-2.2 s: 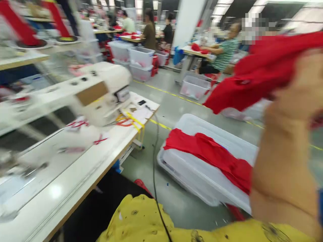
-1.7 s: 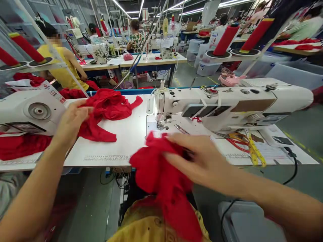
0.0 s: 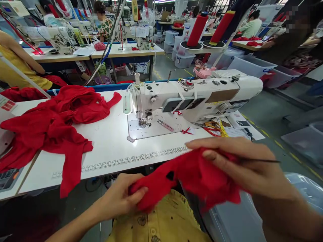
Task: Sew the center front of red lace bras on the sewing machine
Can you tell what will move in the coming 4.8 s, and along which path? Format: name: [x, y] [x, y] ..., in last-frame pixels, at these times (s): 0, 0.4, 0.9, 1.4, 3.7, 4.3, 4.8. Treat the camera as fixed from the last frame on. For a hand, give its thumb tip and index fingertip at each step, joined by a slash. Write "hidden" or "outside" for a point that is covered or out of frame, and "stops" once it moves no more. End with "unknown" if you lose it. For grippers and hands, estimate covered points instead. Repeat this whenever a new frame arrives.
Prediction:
red lace bra: [182, 176] [149, 145] [144, 138] [143, 139] [142, 134] [141, 135] [141, 136]
right hand: [199, 157]/[183, 149] [177, 130]/[167, 130] [175, 145]/[170, 138] [149, 142]/[147, 134] unknown

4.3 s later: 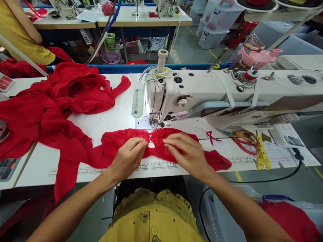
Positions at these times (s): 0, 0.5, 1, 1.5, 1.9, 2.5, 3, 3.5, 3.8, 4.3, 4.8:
left hand: [144, 147]/[151, 144] [146, 143]/[150, 137] [145, 141]/[149, 133] stops
right hand: [166, 146]/[161, 141] [154, 144]/[153, 136] [153, 145]/[153, 135] [153, 146]/[154, 135] [153, 146]/[154, 135] [153, 147]/[153, 135] [153, 147]/[154, 136] [153, 147]/[154, 136] [153, 148]/[154, 137] [153, 147]/[154, 137] [153, 152]/[154, 137]

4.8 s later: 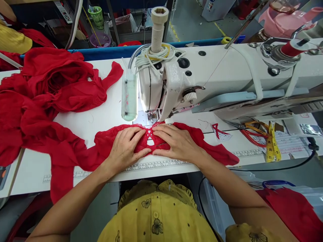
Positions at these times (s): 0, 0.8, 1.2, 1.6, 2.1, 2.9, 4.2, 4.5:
left hand: [150, 148]/[146, 131] [149, 148]/[145, 131] [150, 148]/[145, 131] [149, 148]/[147, 131] [149, 148]/[147, 131] [144, 141]/[146, 131] [147, 131]/[145, 127] [147, 129]/[144, 122]
right hand: [153, 153]/[153, 135] [153, 153]/[154, 134] [153, 153]/[154, 134] [153, 153]/[153, 134] [154, 152]/[153, 133] [154, 152]/[152, 134] [153, 132]/[146, 125] [155, 129]/[148, 125]

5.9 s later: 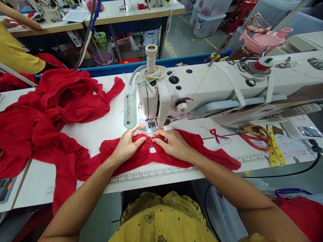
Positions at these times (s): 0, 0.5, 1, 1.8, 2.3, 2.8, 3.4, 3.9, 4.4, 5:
left hand: [148, 136]/[145, 130] [151, 140]/[146, 129] [149, 138]/[146, 129] [147, 137]/[146, 128] [147, 137]/[146, 128] [146, 137]/[145, 128] [146, 136]/[145, 127] [143, 136]/[142, 126] [146, 148]/[151, 139] [147, 148]/[146, 147]
right hand: [154, 138]/[153, 140] [155, 139]/[154, 140] [156, 140]/[155, 136] [157, 138]/[154, 140] [157, 137]/[154, 140] [156, 138]/[153, 140] [156, 136]/[155, 140] [156, 137]/[154, 129] [154, 153]/[151, 138] [155, 152]/[153, 138]

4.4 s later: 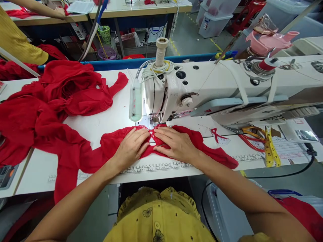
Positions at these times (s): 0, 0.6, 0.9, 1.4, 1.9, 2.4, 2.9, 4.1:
red lace bra: [152, 139] [152, 139] [152, 139] [152, 139] [152, 139] [152, 139] [153, 140] [151, 149]
left hand: [148, 143]/[152, 135] [148, 143]/[147, 142] [148, 142]/[147, 141] [148, 143]/[148, 142] [148, 142]/[147, 141] [148, 142]/[147, 141] [148, 143]/[147, 143] [139, 135]/[145, 135]
right hand: [155, 148]/[153, 134] [156, 147]/[154, 133] [156, 147]/[155, 133] [156, 147]/[155, 134] [156, 147]/[155, 134] [155, 147]/[155, 134] [159, 145]/[159, 134] [151, 195]/[150, 181]

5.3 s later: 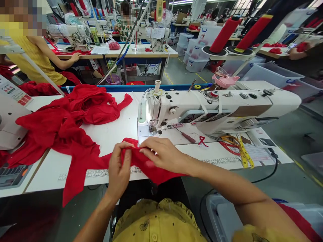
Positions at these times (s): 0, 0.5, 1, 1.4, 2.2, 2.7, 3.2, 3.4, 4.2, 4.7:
red lace bra: [141, 159] [104, 153] [133, 153] [130, 149] [125, 148] stops
left hand: [130, 148]/[133, 146] [119, 124]/[119, 125] [148, 134]/[146, 129] [148, 145]/[150, 139] [147, 140]/[151, 134] stops
right hand: [142, 150]/[140, 150] [119, 135]/[121, 140] [157, 137]/[150, 136] [157, 139]/[151, 136] [157, 139]/[151, 134] [158, 139]/[151, 134] [159, 137]/[157, 139] [164, 131]/[163, 135] [158, 137]/[159, 142] [159, 138]/[156, 140]

